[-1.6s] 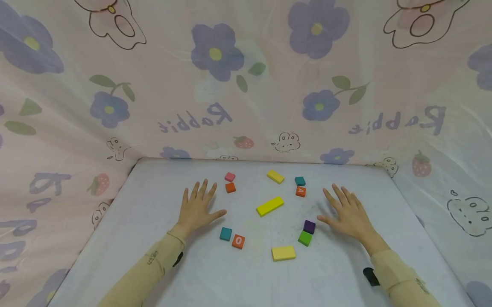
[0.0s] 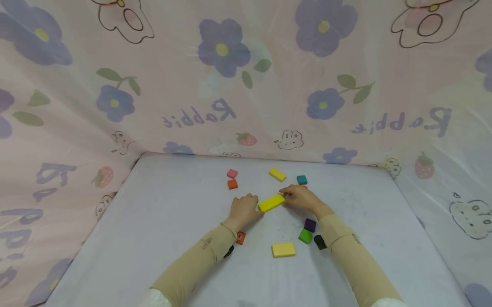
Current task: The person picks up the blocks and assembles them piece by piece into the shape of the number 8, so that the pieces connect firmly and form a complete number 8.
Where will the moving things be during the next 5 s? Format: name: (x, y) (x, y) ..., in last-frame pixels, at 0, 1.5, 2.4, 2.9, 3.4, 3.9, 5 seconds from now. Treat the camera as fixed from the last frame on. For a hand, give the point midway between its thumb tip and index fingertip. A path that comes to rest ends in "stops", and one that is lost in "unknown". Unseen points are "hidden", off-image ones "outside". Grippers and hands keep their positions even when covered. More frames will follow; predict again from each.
left hand: (262, 211) (261, 207) (262, 201) stops
right hand: (284, 198) (284, 201) (285, 206) (285, 205) (285, 204) (299, 209) (316, 227)

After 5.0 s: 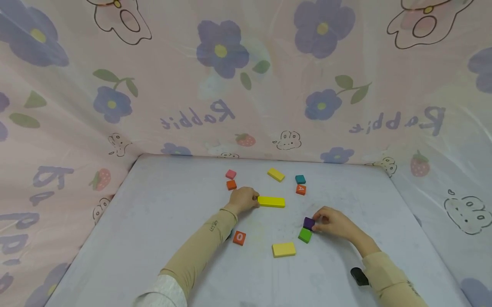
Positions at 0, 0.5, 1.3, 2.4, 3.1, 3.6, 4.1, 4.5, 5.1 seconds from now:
purple square block: (309, 223) (304, 219) (291, 213) stops
orange block with letter A: (301, 189) (301, 189) (301, 189) (301, 189) (301, 189) (300, 190) (299, 191) (291, 194) (288, 195)
right hand: (316, 226) (311, 221) (297, 214) (296, 211) (310, 190) (308, 190) (306, 193) (297, 195) (294, 196)

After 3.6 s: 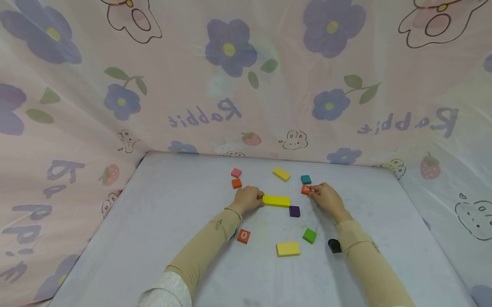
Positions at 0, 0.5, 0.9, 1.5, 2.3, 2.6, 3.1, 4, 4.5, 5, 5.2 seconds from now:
orange block with letter A: (306, 190) (304, 191) (296, 194) stops
plain orange square block: (237, 183) (237, 183) (237, 183) (237, 183) (237, 183) (237, 183) (237, 183) (249, 189) (257, 191) stops
left hand: (267, 200) (267, 200) (266, 200) (266, 201) (248, 189) (239, 185) (235, 186) (247, 190) (256, 192) stops
right hand: (314, 191) (311, 193) (302, 195) stops

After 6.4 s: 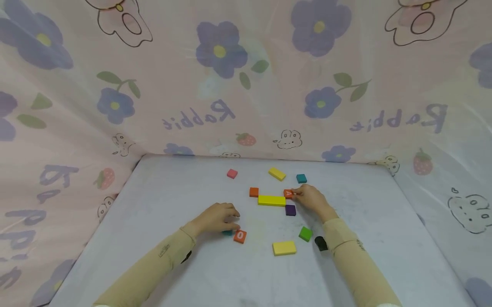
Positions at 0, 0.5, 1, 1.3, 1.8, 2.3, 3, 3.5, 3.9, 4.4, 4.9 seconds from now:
orange block with letter O: (240, 236) (240, 236) (243, 228) (249, 218) (254, 209) stops
left hand: (241, 225) (240, 238) (244, 231) (249, 220) (255, 211) stops
right hand: (295, 195) (295, 195) (295, 195) (295, 195) (295, 195) (295, 194) (295, 195) (296, 195) (304, 214) (311, 235) (310, 237)

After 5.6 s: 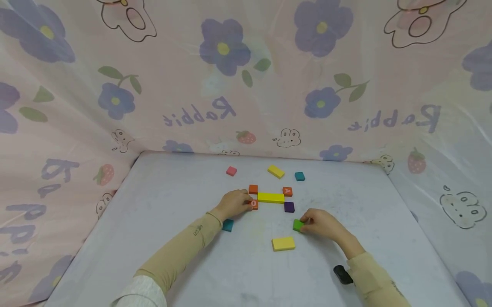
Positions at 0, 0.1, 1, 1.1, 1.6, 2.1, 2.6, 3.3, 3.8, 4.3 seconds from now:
green square block: (298, 225) (297, 224) (287, 218) stops
left hand: (255, 206) (255, 206) (255, 206) (255, 206) (255, 206) (255, 205) (254, 205) (239, 222) (229, 227) (231, 228)
right hand: (303, 228) (301, 227) (291, 222) stops

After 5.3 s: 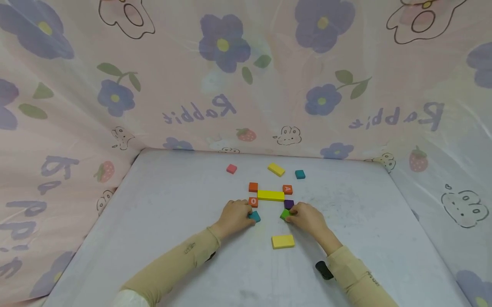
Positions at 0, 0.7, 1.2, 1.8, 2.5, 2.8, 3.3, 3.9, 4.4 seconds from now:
pale yellow rectangular block: (283, 241) (283, 241) (283, 241) (283, 241) (281, 239) (275, 232) (270, 223) stops
right hand: (291, 219) (291, 220) (291, 219) (287, 231) (285, 241) (280, 235) (275, 226) (275, 223) (275, 222)

